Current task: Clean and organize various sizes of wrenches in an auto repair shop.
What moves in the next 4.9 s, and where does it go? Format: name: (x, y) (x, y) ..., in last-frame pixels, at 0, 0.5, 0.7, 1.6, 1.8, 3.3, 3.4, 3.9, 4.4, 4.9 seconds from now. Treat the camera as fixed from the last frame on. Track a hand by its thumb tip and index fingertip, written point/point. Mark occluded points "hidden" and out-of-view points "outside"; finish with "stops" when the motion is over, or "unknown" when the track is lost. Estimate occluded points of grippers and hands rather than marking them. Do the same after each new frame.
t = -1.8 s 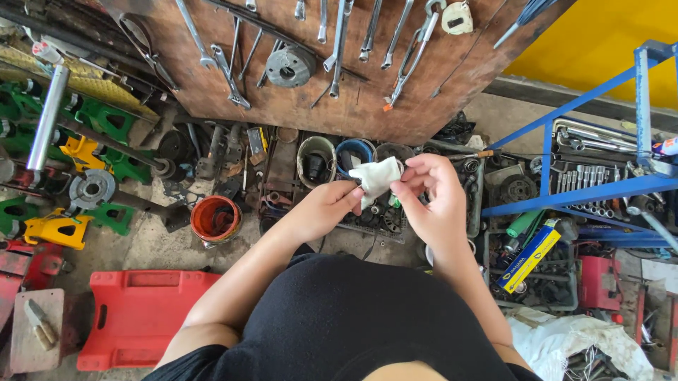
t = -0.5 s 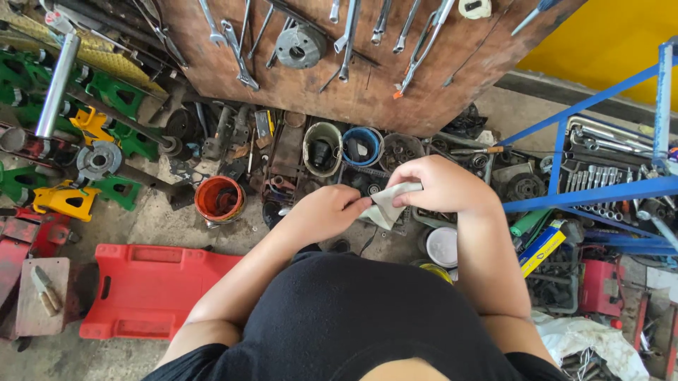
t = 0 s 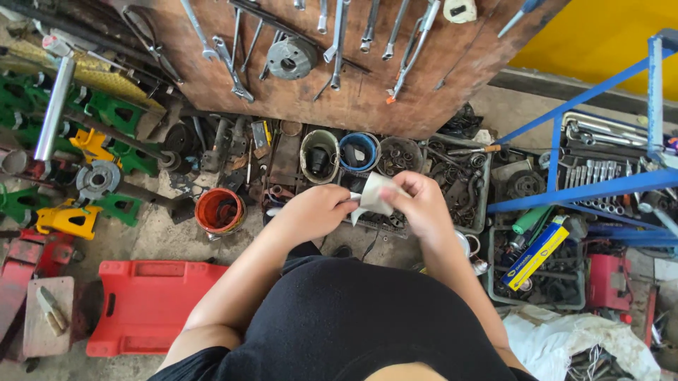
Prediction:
white cleaning cloth: (376, 196) (385, 203) (380, 198) (368, 232) (375, 227) (382, 185) (380, 184) (376, 178) (358, 170) (334, 181)
silver combination wrench: (356, 197) (362, 202) (360, 201) (350, 226) (352, 217) (357, 194) (356, 193) (354, 192) hidden hidden
left hand: (356, 206)/(345, 210) (361, 209)/(349, 210) (359, 207)/(348, 212) (347, 230)/(339, 229) (349, 223)/(338, 223) (360, 199)/(349, 210) (359, 198)/(350, 209) (357, 196)/(347, 207) (425, 222)/(424, 213) (571, 370)/(589, 380)
right hand: (390, 186)/(393, 191) (382, 206)/(393, 206) (386, 192)/(395, 198) (368, 235)/(383, 227) (371, 230)/(386, 226) (381, 191)/(381, 181) (381, 190)/(380, 178) (390, 186)/(388, 163) (360, 181)/(367, 174) (330, 179)/(340, 175)

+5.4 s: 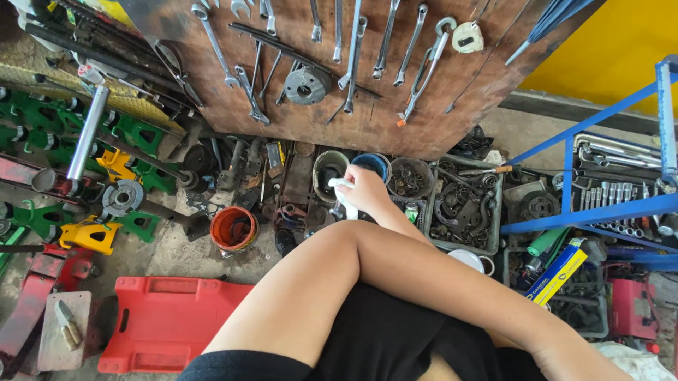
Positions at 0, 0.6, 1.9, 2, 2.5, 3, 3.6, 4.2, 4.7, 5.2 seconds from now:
white cleaning cloth: (343, 194) (351, 194) (398, 185) (398, 179) (406, 179) (373, 189) (379, 207) (377, 233) (401, 225) (372, 208)
silver combination wrench: hidden hidden (370, 209) (368, 208) (364, 183) (366, 181) (357, 169) (361, 176) (358, 187) (372, 202)
left hand: (537, 359)/(564, 367) outside (360, 218)/(363, 236) (358, 218)/(361, 236) (346, 208)/(351, 226) (348, 207)/(354, 222) (365, 211)/(361, 207) (366, 219)/(363, 218) (353, 216)/(355, 225) (374, 237)/(372, 228)
right hand: (338, 189)/(349, 186) (346, 181)/(357, 178) (417, 171)/(415, 157) (407, 179)/(409, 161) (416, 179)/(418, 160) (382, 189)/(388, 178) (403, 192)/(391, 196) (382, 227)/(381, 219) (414, 210)/(405, 218) (384, 200)/(369, 191)

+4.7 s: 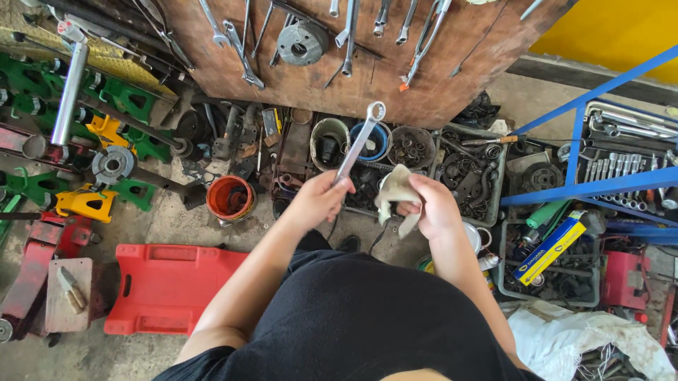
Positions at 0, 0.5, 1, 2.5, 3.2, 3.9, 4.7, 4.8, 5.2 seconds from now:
white cleaning cloth: (397, 195) (368, 176) (361, 157) (374, 170) (376, 177) (405, 155) (362, 190) (345, 194) (366, 203)
silver combination wrench: (354, 155) (369, 171) (372, 185) (379, 161) (383, 162) (385, 182) (368, 187) (359, 186) (353, 165)
left hand: (349, 184)/(350, 194) (370, 206)/(368, 198) (375, 213)/(370, 209) (368, 189)/(369, 200) (366, 182)/(367, 203) (376, 197)/(379, 214) (348, 141)/(364, 137) (363, 148)/(376, 144) (331, 115)/(341, 113)
right hand: (411, 179)/(402, 187) (381, 167)/(365, 158) (365, 142)/(349, 148) (384, 166)/(386, 162) (410, 164)/(403, 167) (417, 157)/(407, 157) (368, 188)/(363, 187) (357, 190)/(353, 192) (373, 200)/(367, 198)

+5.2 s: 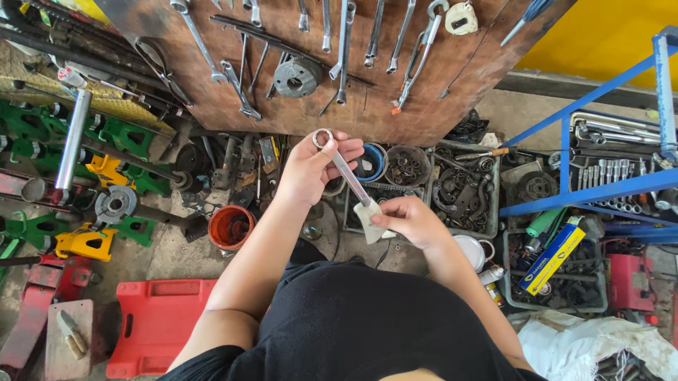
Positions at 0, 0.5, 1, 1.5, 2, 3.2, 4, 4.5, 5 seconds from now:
white cleaning cloth: (371, 221) (415, 192) (382, 209) (386, 186) (380, 199) (387, 228) (372, 202) (369, 211) (357, 214)
silver combination wrench: (355, 185) (377, 193) (357, 217) (356, 212) (358, 213) (361, 220) (362, 215) (361, 216) (339, 213)
left hand: (331, 139)/(340, 137) (294, 174)/(342, 170) (361, 228)/(360, 238) (353, 226)/(348, 238) (354, 229)/(348, 241) (356, 231)/(346, 237) (366, 221)/(353, 239) (358, 226)/(349, 236) (331, 220)/(321, 228)
right hand: (377, 218)/(371, 216) (415, 189)/(418, 183) (376, 198)/(381, 195) (406, 179)/(398, 176) (389, 200)/(385, 195) (386, 212)/(395, 222) (385, 203)/(385, 199) (380, 208)/(377, 205) (359, 215)/(366, 217)

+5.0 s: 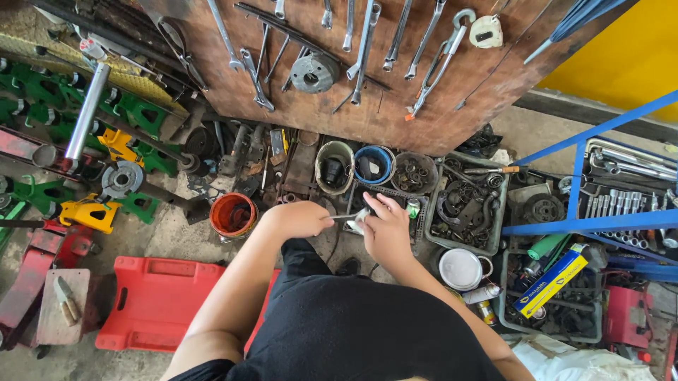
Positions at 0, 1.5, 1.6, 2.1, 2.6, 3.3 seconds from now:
white cleaning cloth: (360, 220) (425, 228) (429, 233) (440, 244) (393, 208) (297, 191)
silver combination wrench: (342, 217) (398, 240) (403, 244) (408, 243) (365, 204) (272, 171)
left hand: (333, 223)/(323, 230) (386, 239)/(373, 263) (392, 242)/(376, 265) (397, 241)/(378, 260) (351, 208)/(337, 226) (263, 175)/(253, 175)
right hand: (362, 221)/(368, 223) (434, 243)/(435, 237) (445, 250)/(443, 243) (445, 256)/(454, 251) (399, 206)/(397, 188) (291, 182)/(287, 178)

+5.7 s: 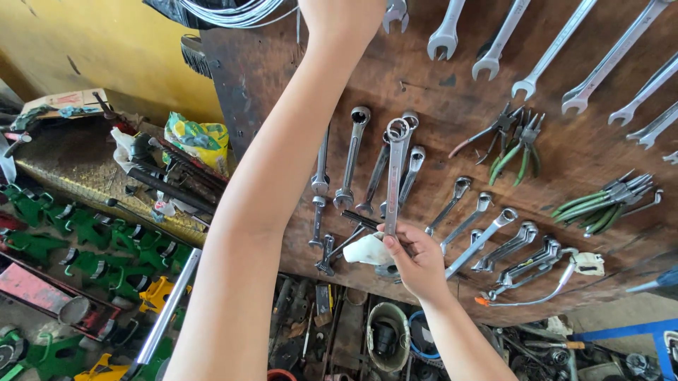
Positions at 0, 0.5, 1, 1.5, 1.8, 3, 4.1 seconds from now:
white cleaning cloth: (367, 251) (368, 251) (371, 238) (365, 85) (345, 3) (356, 45) (383, 116)
silver combination wrench: (393, 190) (391, 192) (397, 181) (395, 11) hidden hidden hidden
bunch of silver combination wrenches: hidden hidden hidden (322, 129) (298, 177) hidden hidden
right hand: (388, 241)/(384, 228) (387, 241)/(382, 230) (390, 225)/(386, 215) (385, 50)/(381, 46) outside outside (415, 117)/(408, 103)

